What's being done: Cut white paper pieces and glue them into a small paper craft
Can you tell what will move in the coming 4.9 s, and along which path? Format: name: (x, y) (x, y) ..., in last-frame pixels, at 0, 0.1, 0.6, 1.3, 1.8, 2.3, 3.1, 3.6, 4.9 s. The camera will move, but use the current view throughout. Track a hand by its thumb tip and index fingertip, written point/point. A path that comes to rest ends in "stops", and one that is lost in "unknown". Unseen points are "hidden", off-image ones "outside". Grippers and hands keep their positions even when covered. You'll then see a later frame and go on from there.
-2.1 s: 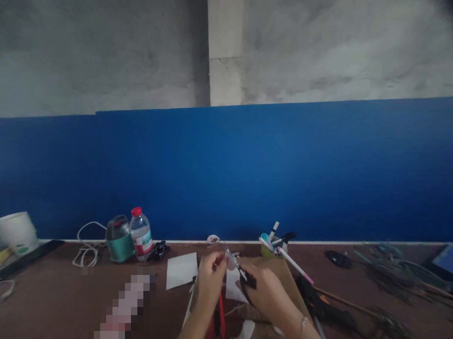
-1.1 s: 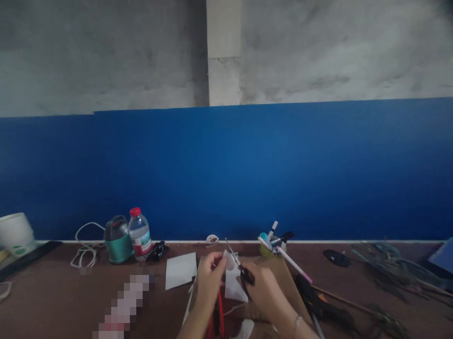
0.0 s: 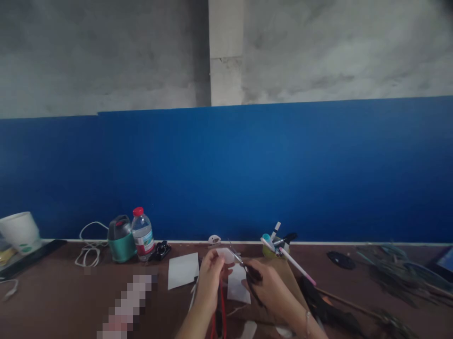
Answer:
black-handled scissors: (246, 268) (246, 269) (246, 272) (244, 271) (247, 274) (248, 276) (248, 274) (249, 264) (255, 260)
left hand: (225, 252)/(225, 253) (226, 253)/(226, 253) (226, 253)/(225, 252) (226, 253)/(226, 251) (226, 253)/(227, 250) (227, 253)/(228, 248) (228, 254)/(228, 249) (227, 254)/(226, 247) (234, 260)/(231, 261)

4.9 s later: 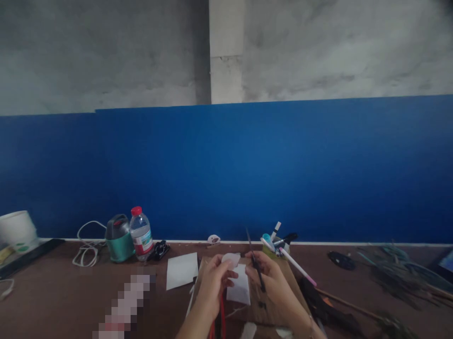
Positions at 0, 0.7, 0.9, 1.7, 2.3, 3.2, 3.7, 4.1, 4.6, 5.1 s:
black-handled scissors: (255, 261) (244, 267) (244, 270) (246, 271) (255, 267) (251, 275) (251, 273) (251, 274) (252, 276) (255, 280)
small rounded white paper piece: (231, 260) hidden hidden (228, 255) (238, 267) (235, 262) (236, 263) (235, 265) stops
right hand: (246, 267)/(245, 258) (249, 282)/(236, 266) (249, 282)/(234, 264) (252, 280)/(236, 266) (244, 267)/(247, 256) (251, 289)/(236, 271) (253, 287)/(240, 277) (252, 286)/(245, 282) (254, 288)/(246, 288) (258, 293)/(256, 300)

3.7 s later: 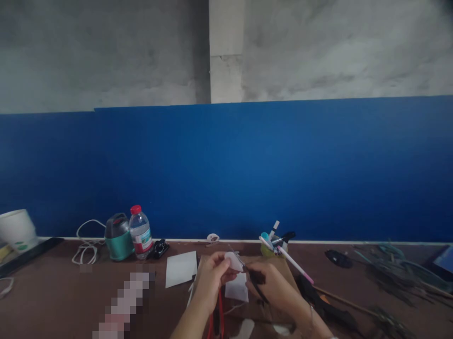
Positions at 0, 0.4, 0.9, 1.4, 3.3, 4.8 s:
black-handled scissors: (249, 271) (249, 273) (250, 275) (253, 278) (255, 280) (249, 281)
left hand: (232, 258)/(230, 258) (232, 258)/(230, 259) (231, 258)/(229, 259) (230, 261)/(230, 259) (229, 258)/(227, 256) (228, 257)/(222, 249)
right hand: (251, 285)/(238, 275) (250, 284)/(243, 280) (252, 286)/(244, 286) (256, 290)/(254, 298) (259, 288)/(257, 297) (263, 294)/(257, 289)

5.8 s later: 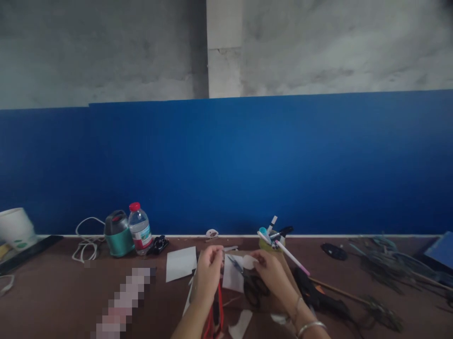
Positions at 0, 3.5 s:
black-handled scissors: (247, 280) (250, 253)
left hand: (220, 249)/(221, 248) (214, 326)/(220, 324)
right hand: (256, 263)/(250, 259) (246, 256)/(245, 250)

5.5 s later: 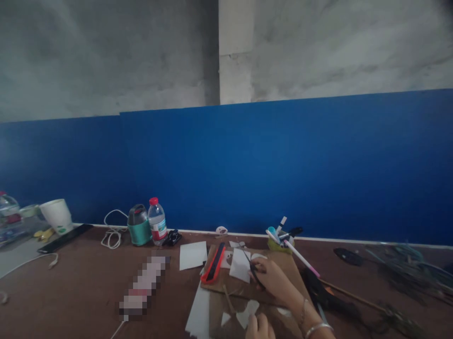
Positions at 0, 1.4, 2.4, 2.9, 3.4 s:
black-handled scissors: (252, 265) hidden (242, 266) stops
white paper sheet: hidden (249, 245) (234, 220) (244, 226) (244, 224)
left hand: (277, 336)/(272, 327) (224, 262)/(233, 258) (224, 236)/(222, 240) (232, 243)/(228, 247) (232, 244)/(226, 244)

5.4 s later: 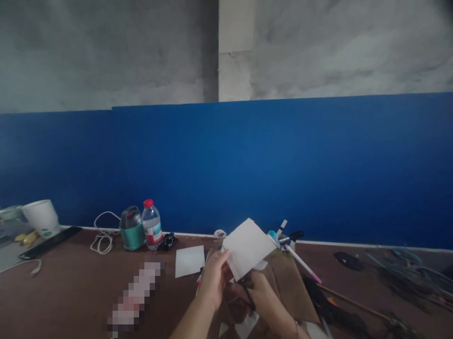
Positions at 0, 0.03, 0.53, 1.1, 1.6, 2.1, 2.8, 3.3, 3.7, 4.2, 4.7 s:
black-handled scissors: (244, 286) (244, 286) (243, 278) (243, 274) (238, 288) (242, 286) (262, 264) (267, 257) (263, 260) (244, 274) (244, 274)
white paper sheet: (248, 248) (248, 247) (248, 246) (247, 252) (241, 253) (206, 230) (227, 237) (203, 261) (196, 270) stops
narrow white paper strip: hidden hidden hidden (233, 268) (226, 281) (220, 248) (239, 268) (255, 263) (239, 266) (232, 250) (233, 252)
left hand: (230, 250)/(232, 249) (231, 250)/(233, 249) (227, 251)/(232, 251) (230, 258)/(228, 258) (223, 250)/(223, 250) (205, 244)/(200, 246) (222, 250)/(216, 252) (191, 248)/(190, 244) (243, 265)/(238, 270) (227, 253)/(219, 260) (228, 257)/(220, 261)
right hand: (227, 287)/(230, 285) (227, 287)/(230, 286) (230, 283)/(234, 282) (232, 283)/(239, 283) (226, 300)/(229, 298) (235, 305)/(235, 293) (247, 262)/(254, 259) (255, 260)/(261, 254) (249, 260)/(255, 256) (232, 283)/(237, 280) (231, 277)/(237, 283)

